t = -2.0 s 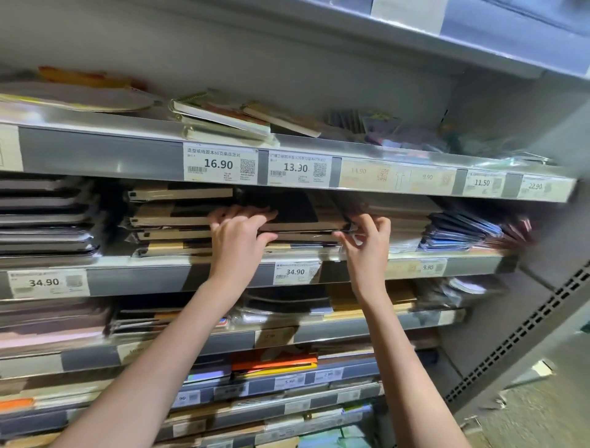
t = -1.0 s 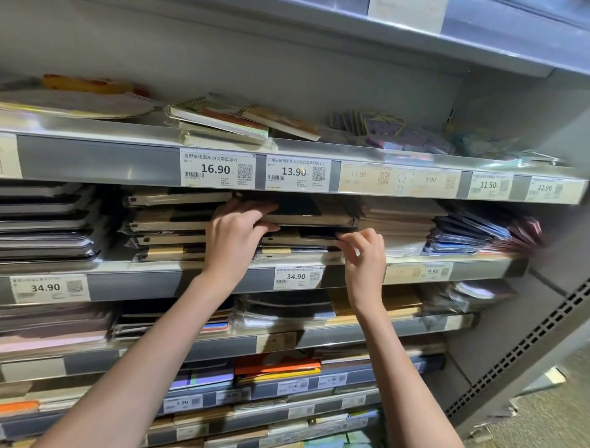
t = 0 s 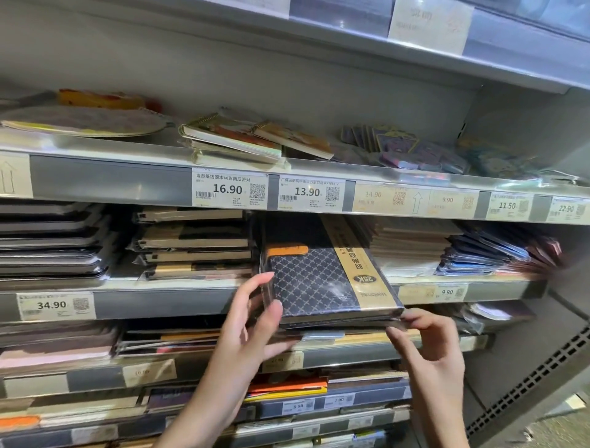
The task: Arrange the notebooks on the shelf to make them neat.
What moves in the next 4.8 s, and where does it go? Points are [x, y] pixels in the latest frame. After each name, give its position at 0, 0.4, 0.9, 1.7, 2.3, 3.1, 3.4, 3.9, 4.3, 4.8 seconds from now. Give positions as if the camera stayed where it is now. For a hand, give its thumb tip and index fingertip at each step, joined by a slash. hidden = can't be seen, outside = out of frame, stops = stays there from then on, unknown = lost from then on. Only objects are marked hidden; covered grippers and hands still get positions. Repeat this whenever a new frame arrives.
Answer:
dark patterned notebook with orange clasp: [324, 266] [317, 271] [328, 294] [410, 336] [404, 321] [314, 340] [324, 338] [337, 313] [334, 316] [320, 295]
dark patterned notebooks with tan band: [332, 325] [327, 337] [334, 388] [297, 312] [292, 307] [298, 257] [300, 256] [279, 265] [268, 303] [332, 379]
left hand: [290, 317]/[283, 275] [297, 324]/[270, 267] [312, 374]/[302, 336] [287, 368]/[278, 332] [284, 372]/[288, 346] [304, 381]/[282, 346] [310, 374]/[294, 343] [287, 378]/[301, 347] [307, 419]/[305, 358] [262, 338]/[278, 322]
right hand: [387, 326]/[407, 326] [364, 287]/[375, 266] [377, 323]/[383, 311] [507, 359]/[488, 356] [498, 299]/[472, 298] [373, 289]/[390, 269] [377, 349]/[423, 318] [382, 287]/[390, 256] [371, 282]/[373, 250] [391, 324]/[376, 272]

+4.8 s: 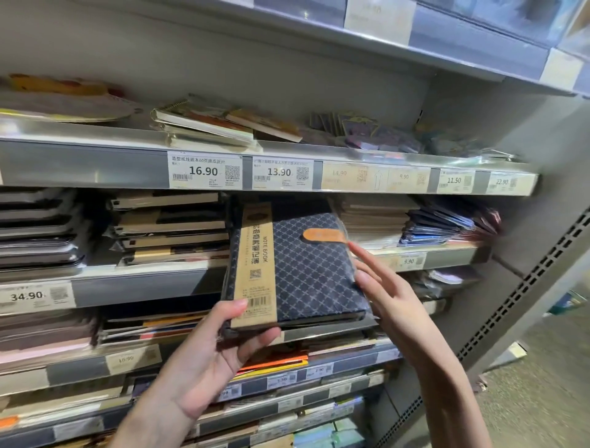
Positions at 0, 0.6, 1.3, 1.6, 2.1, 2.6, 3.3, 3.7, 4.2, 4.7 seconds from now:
dark patterned notebook with orange clasp: [295, 263] [310, 310] [299, 257] [293, 236] [286, 224] [293, 214] [289, 213] [290, 211] [294, 215] [293, 216]
dark patterned notebooks with tan band: [309, 331] [311, 403] [304, 314] [299, 278] [303, 254] [293, 240] [289, 235] [291, 234] [295, 238] [294, 240]
left hand: [245, 304]/[259, 292] [277, 354]/[273, 314] [275, 275]/[276, 267] [259, 240]/[268, 249] [271, 266]/[289, 239] [257, 248]/[276, 233] [268, 234]/[262, 211] [240, 232]/[260, 211] [245, 253]/[258, 233] [260, 242]/[259, 221]
right hand: [356, 280]/[344, 242] [370, 377]/[363, 296] [344, 291]/[342, 243] [320, 282]/[323, 242] [323, 252]/[316, 221] [313, 232]/[316, 210] [314, 239]/[337, 221] [327, 236]/[339, 225] [330, 241]/[338, 221] [335, 249]/[341, 221]

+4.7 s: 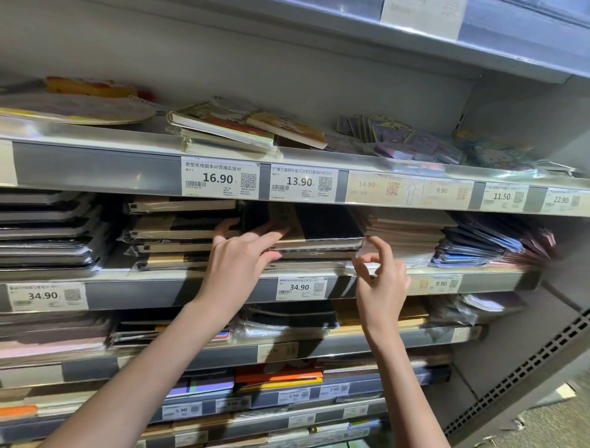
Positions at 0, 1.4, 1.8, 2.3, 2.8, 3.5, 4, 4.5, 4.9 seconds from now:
dark patterned notebook with orange clasp: [313, 228] [327, 225] stops
stack of black notebooks with tan bands: [177, 233] [176, 234] [181, 234] [190, 234] stops
left hand: [277, 253]/[277, 231] [178, 252]/[140, 208] [175, 243]/[141, 211] [144, 252]/[139, 210] [159, 255]/[134, 198] [165, 247]/[138, 220] [164, 255]/[134, 207] [165, 256]/[136, 221] [162, 253]/[134, 202]
right hand: [358, 265]/[367, 236] [218, 240]/[244, 205] [216, 232]/[243, 213] [242, 242]/[250, 203] [229, 251]/[248, 199] [231, 254]/[248, 200] [232, 253]/[252, 200] [232, 254]/[253, 203] [264, 258]/[285, 220]

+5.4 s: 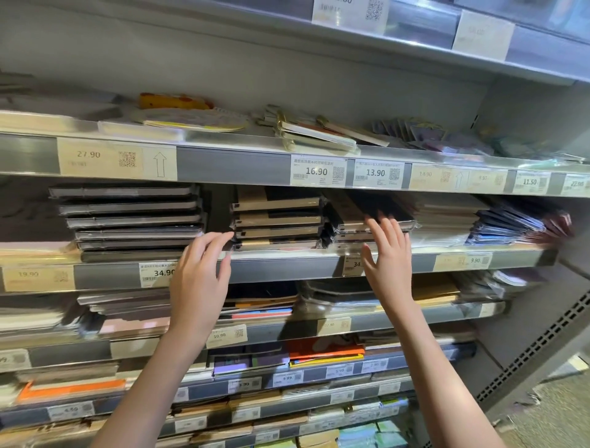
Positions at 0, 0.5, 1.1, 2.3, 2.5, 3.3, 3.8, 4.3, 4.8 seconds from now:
stack of black notebooks with gray edges: [134, 223] [134, 223] [134, 223] [140, 220] [141, 222] [145, 221] [145, 222] [166, 219] [169, 220]
left hand: [224, 257]/[225, 233] [169, 268]/[164, 229] [135, 251]/[107, 215] [104, 216]/[81, 193] [90, 203]/[90, 215] [116, 228]/[100, 193] [106, 236]/[102, 193] [140, 235]/[128, 240] [147, 232]/[126, 240]
right hand: [362, 245]/[367, 219] [306, 254]/[313, 225] [200, 250]/[212, 223] [185, 234]/[206, 209] [183, 230]/[217, 212] [196, 242]/[211, 214] [205, 246]/[214, 218] [211, 237]/[224, 210] [222, 228]/[232, 225]

